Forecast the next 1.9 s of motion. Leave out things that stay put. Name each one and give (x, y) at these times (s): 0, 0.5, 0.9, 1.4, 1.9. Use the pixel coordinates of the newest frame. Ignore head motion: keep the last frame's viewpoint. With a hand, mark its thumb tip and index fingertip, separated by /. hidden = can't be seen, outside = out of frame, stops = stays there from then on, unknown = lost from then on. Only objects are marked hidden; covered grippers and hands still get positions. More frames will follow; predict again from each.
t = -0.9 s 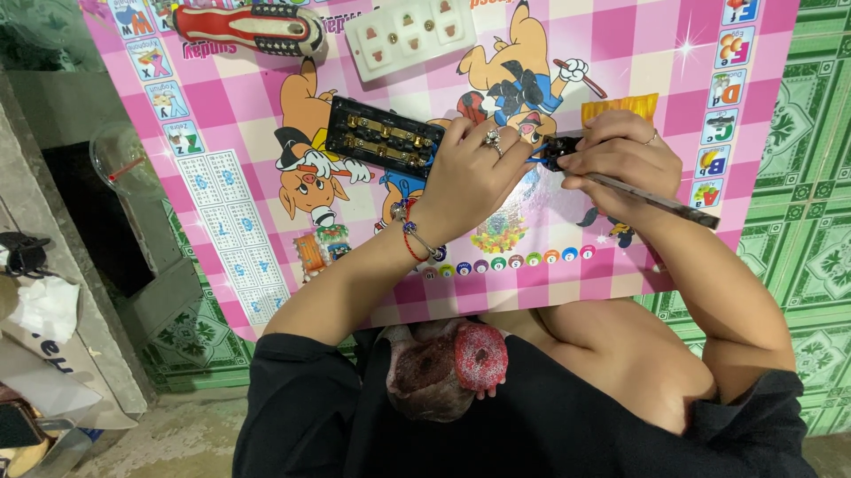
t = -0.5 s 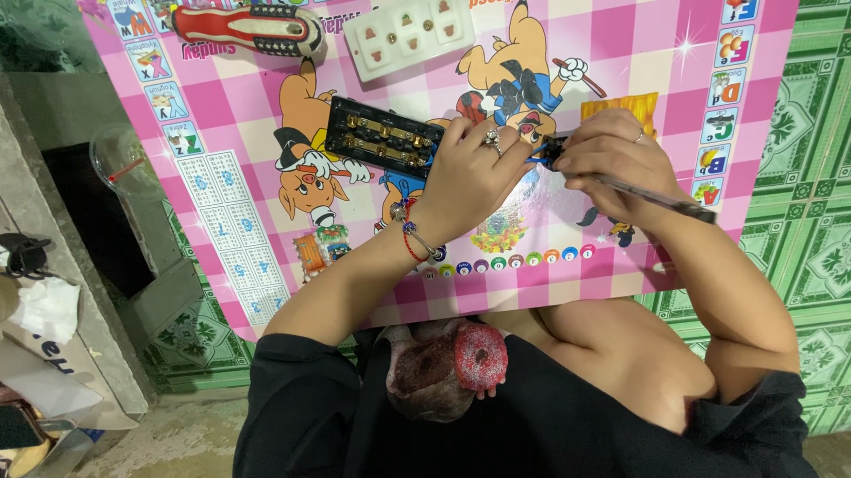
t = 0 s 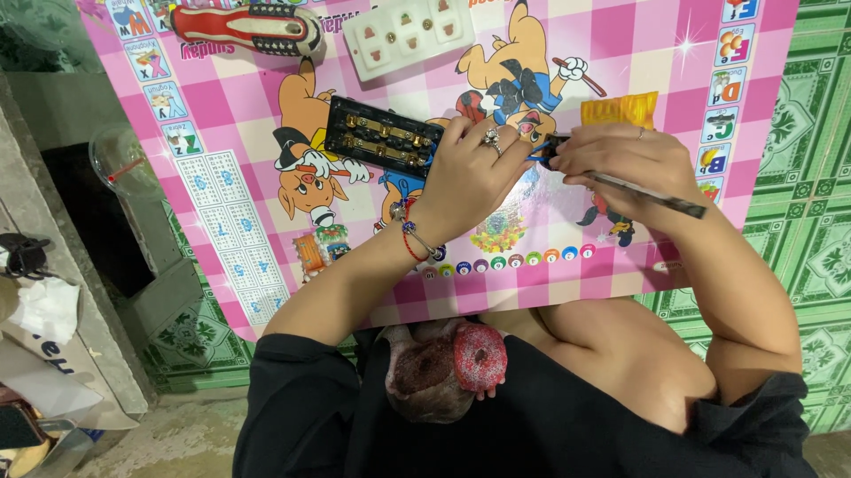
translucent gray ballpoint pen: (641, 191) (642, 201) (639, 201) (644, 199) (627, 203)
right hand: (576, 178)/(562, 176) (551, 179)/(560, 175) stops

